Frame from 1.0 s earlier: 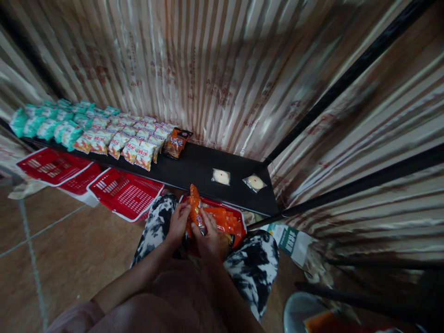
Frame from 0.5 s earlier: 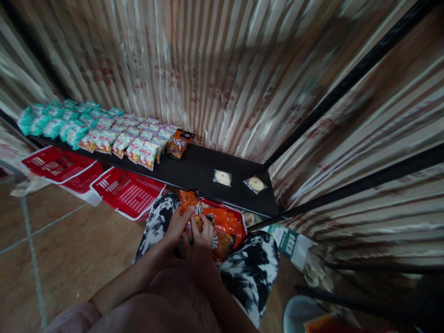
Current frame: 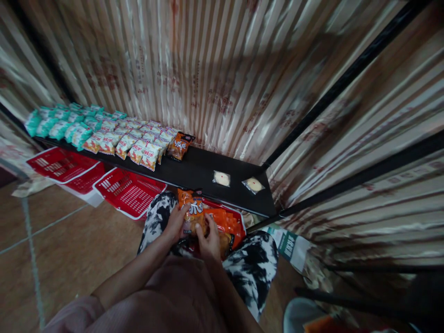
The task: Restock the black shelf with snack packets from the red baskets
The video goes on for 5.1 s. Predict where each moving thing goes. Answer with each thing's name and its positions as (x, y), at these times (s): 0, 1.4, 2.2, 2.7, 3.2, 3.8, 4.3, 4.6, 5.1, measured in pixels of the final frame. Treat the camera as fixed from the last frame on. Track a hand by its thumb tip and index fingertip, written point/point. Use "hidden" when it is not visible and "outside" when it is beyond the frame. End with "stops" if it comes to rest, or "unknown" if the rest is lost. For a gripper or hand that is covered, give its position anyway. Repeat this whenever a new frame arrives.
orange snack packet: (192, 211) (199, 181) (184, 165) (180, 158) (178, 152) (177, 148) stops
left hand: (191, 203)/(191, 204) (189, 199)/(189, 188) (174, 178)/(171, 173) (174, 175)/(173, 166) (174, 174)/(175, 164) (173, 170)/(174, 160) (175, 169)/(174, 159) stops
right hand: (199, 225)/(204, 214) (197, 190)/(198, 190) (181, 172)/(184, 172) (178, 166)/(181, 165) (176, 161)/(179, 160) (176, 158)/(177, 157) stops

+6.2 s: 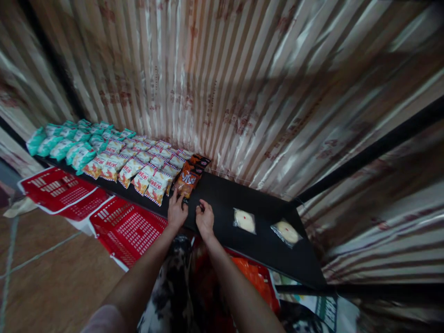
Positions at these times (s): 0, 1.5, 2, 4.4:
left hand: (184, 205)/(185, 195) outside/(209, 281) (202, 301)/(203, 270) (215, 278)/(212, 277)
right hand: (199, 208)/(199, 201) (238, 303)/(231, 293) (241, 303)/(232, 294) unknown

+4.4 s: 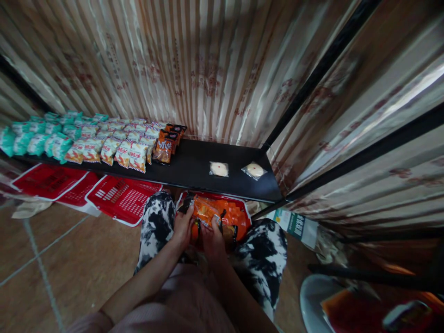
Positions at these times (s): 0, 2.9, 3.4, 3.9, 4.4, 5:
orange snack packet: (204, 215) (199, 216) (200, 215) (201, 211) (198, 211) (193, 210)
left hand: (193, 206)/(193, 207) (190, 196)/(189, 201) (189, 197)/(189, 200) (192, 204)/(187, 200) stops

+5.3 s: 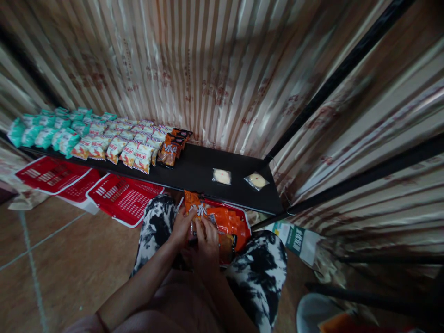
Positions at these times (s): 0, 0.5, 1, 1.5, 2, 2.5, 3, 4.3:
orange snack packet: (195, 215) (194, 213) (195, 207) (187, 197) (181, 186) (182, 172) (176, 166) (169, 155)
left hand: (197, 208)/(198, 208) (196, 207)/(194, 205) (193, 201)/(195, 199) (186, 191)/(189, 190) (178, 181)/(177, 180) (175, 184)/(172, 178) (175, 188)/(172, 176) (167, 176)/(163, 162)
right hand: (189, 241)/(196, 220) (199, 236)/(195, 221) (205, 213)/(206, 208) (194, 202)/(193, 200) (185, 192)/(186, 190) (182, 179)/(185, 178) (176, 173)/(180, 171) (171, 163)/(174, 160)

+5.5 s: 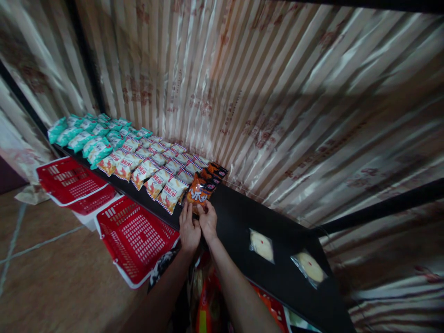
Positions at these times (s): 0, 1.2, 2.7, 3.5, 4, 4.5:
left hand: (193, 222)/(191, 203) (193, 221)/(192, 202) (197, 214)/(192, 201) (199, 219)/(193, 202) (201, 227)/(201, 213) (217, 256)/(226, 253)
right hand: (200, 205)/(203, 200) (201, 205)/(204, 199) (200, 211)/(202, 206) (205, 219)/(206, 213) (214, 232)/(212, 224) (226, 252)/(222, 242)

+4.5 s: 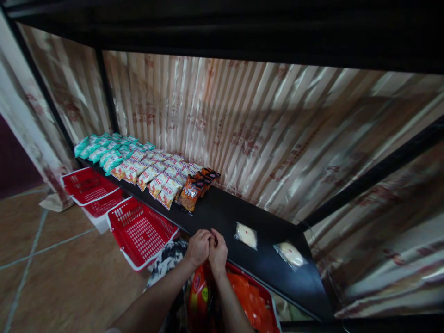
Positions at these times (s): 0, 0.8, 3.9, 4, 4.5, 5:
orange snack packet: hidden (220, 298) (225, 292) (224, 291) (217, 286) (215, 289)
left hand: (206, 240)/(214, 238) (220, 329)/(222, 310) unknown
right hand: (213, 237)/(211, 231) (226, 302)/(222, 297) (225, 300)/(236, 281) (226, 299)/(237, 280) (209, 304)/(225, 284) (217, 305)/(228, 289)

